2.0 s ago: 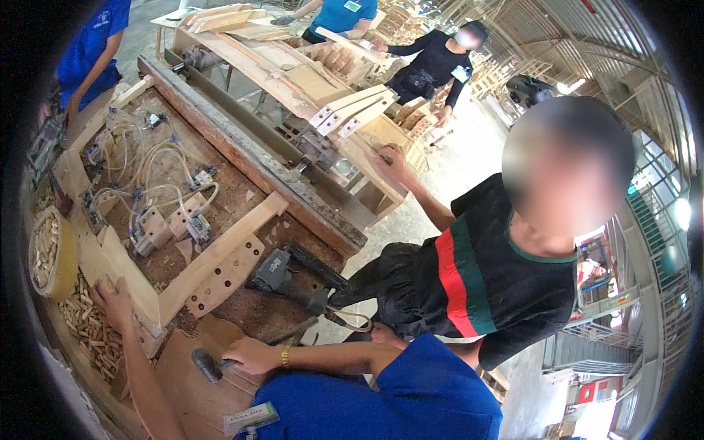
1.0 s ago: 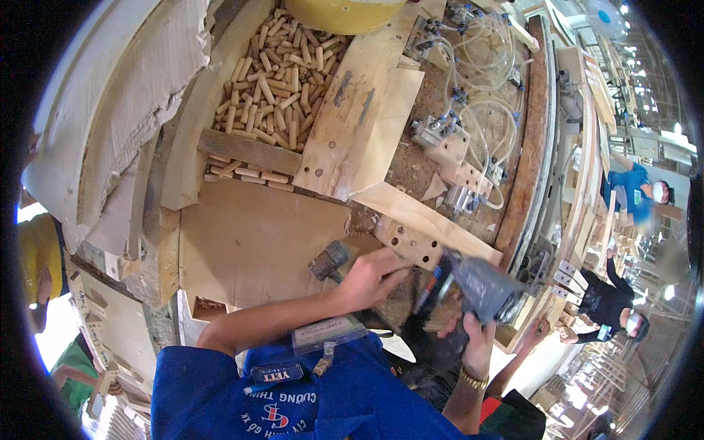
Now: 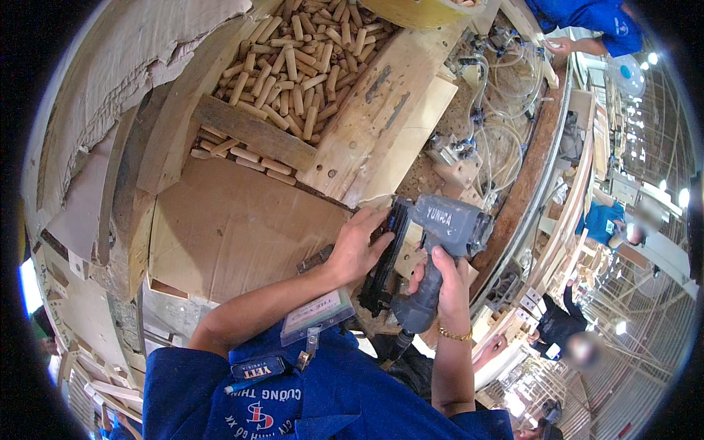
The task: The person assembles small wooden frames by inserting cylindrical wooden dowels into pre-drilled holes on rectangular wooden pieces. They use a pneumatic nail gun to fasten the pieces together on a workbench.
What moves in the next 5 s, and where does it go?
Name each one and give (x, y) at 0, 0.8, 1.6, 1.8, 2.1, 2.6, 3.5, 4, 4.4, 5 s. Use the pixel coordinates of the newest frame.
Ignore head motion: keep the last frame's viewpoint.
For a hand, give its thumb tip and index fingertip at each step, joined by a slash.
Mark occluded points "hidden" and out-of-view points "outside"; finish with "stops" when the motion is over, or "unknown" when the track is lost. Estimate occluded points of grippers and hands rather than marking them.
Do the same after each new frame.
grey pneumatic nail gun: (437, 242) (446, 249) (436, 305) (434, 305) (439, 313) stops
left hand: (389, 237)/(390, 210) (388, 238)/(388, 213) (341, 276)/(355, 260) (346, 273)/(357, 256) (363, 252)/(364, 231) (387, 248)/(398, 214) (398, 214)/(412, 195) (401, 209)/(414, 193) (402, 223)/(414, 208) (409, 191)/(411, 188)
right hand: (439, 245)/(421, 247) (447, 256)/(432, 254) (411, 311)/(432, 305) (408, 308)/(431, 306) (429, 318)/(437, 315) (552, 263)/(532, 268) (422, 191)/(387, 209) (411, 188)/(388, 202) (374, 264)/(386, 240) (440, 220)/(478, 203)

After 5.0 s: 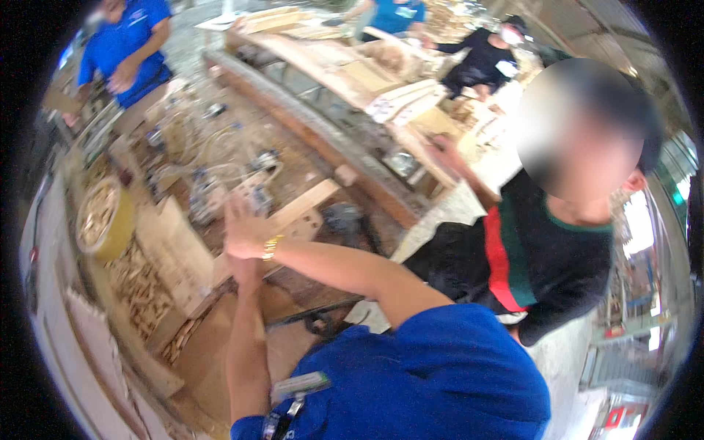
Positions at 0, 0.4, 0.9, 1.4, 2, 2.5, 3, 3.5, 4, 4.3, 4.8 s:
L-shaped wooden frame: (280, 220) (280, 220) (274, 245) (278, 240) (187, 392) outside (127, 396) (88, 355) (92, 374) stops
left hand: (249, 237)/(250, 234) (266, 245)/(255, 236) (271, 244)/(258, 231) (286, 241)/(268, 244) (202, 378)/(175, 394) outside (128, 403)/(127, 404) unknown
right hand: (232, 234)/(232, 198) (225, 238)/(236, 240) (277, 151)/(282, 148) (303, 161)/(302, 164) (325, 206)/(324, 207) (282, 231)/(281, 223) (291, 248)/(285, 244) (352, 240)/(346, 235) (414, 98)/(410, 91) (397, 98)/(390, 93) (407, 104)/(396, 91)

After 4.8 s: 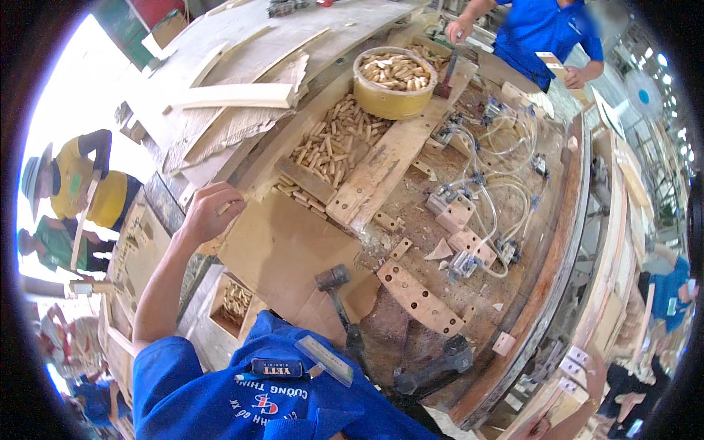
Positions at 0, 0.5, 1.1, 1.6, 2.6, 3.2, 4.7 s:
long mitered wooden piece: (583, 363) (619, 347) (312, 161) (285, 181) (396, 263) (341, 230) (324, 279)
wooden dowel: hidden hidden hidden hidden (485, 302) (437, 232) (412, 327)
left hand: (238, 207)/(236, 203) (251, 212)/(249, 209) (349, 169)/(339, 114) (298, 166)/(303, 151) (418, 290)/(434, 244) (376, 246)/(377, 204) (354, 314)/(377, 272)
right hand: (587, 365)/(599, 348) (605, 347)/(618, 333) (431, 143)/(437, 129) (385, 138)/(385, 143) (478, 306)/(485, 295) (458, 214)/(450, 232) (431, 324)/(430, 327)

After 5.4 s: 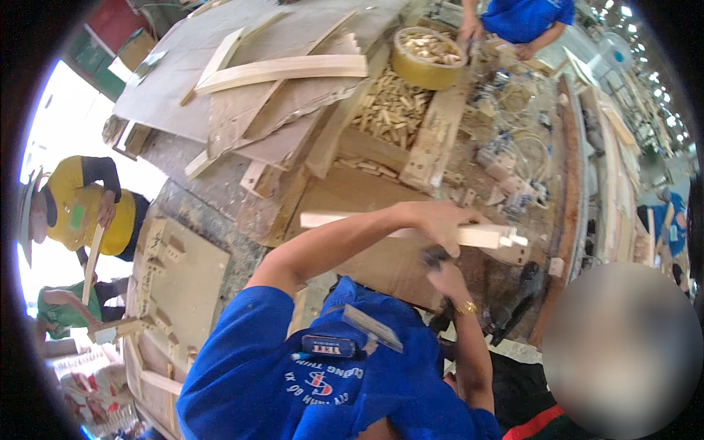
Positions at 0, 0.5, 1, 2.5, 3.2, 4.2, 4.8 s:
black mallet: (441, 273) (504, 321) (457, 286) (445, 259) stops
long mitered wooden piece: (407, 228) (380, 235) (375, 234) (446, 119) (454, 192) (509, 213) (495, 211)
short mitered wooden piece: (625, 271) (625, 271) (625, 271) (643, 247) (597, 218) (477, 138) (467, 135)
wooden dowel: (506, 241) (444, 253) (440, 255) (497, 108) (528, 204) hidden hidden
wooden dowel: (519, 240) (454, 253) (447, 255) (490, 85) (542, 162) hidden hidden
left hand: (454, 260)/(478, 221) (403, 247)/(404, 231) (406, 254)/(407, 235) (461, 106)/(455, 86) (496, 207)/(526, 113) (448, 147)/(441, 152) (457, 159)/(453, 129)
right hand: (430, 273)/(434, 271) (498, 297)/(494, 300) (452, 276)/(452, 281) (671, 281)/(673, 246) (547, 226)/(562, 145) (510, 232)/(522, 212) (537, 226)/(539, 222)

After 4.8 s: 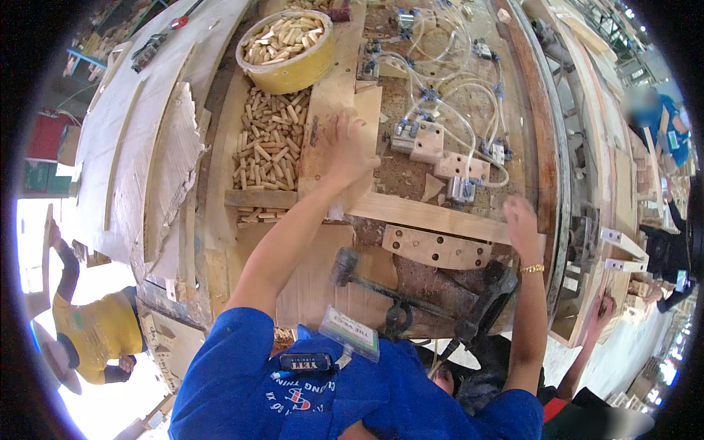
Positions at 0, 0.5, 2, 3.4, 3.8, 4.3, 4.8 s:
black mallet: (380, 289) (380, 289) (461, 120) (349, 292) stops
right hand: (503, 212)/(507, 204) (502, 131)/(503, 136) (481, 100)/(467, 105) (412, 213)/(413, 220) stops

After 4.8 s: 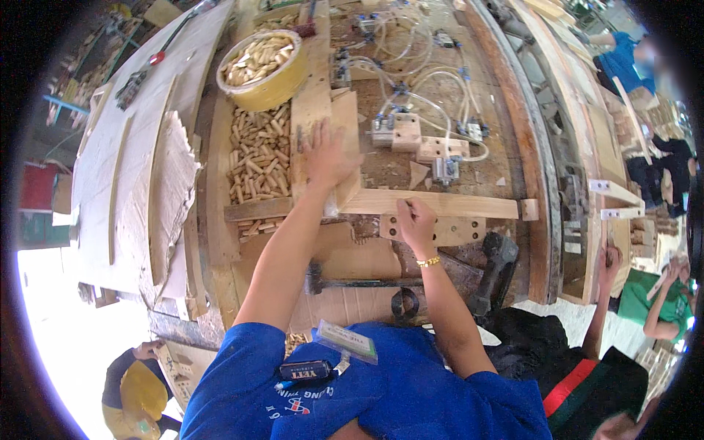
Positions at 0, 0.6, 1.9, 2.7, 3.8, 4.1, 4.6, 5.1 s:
left hand: (359, 158)/(340, 128) (359, 153)/(354, 123) (363, 137)/(351, 104) (342, 152)/(324, 129) (304, 170)/(299, 162) stops
right hand: (398, 200)/(401, 205) (407, 190)/(406, 195) (478, 112)/(482, 108) (419, 264)/(419, 255) (355, 283)/(361, 270) stops

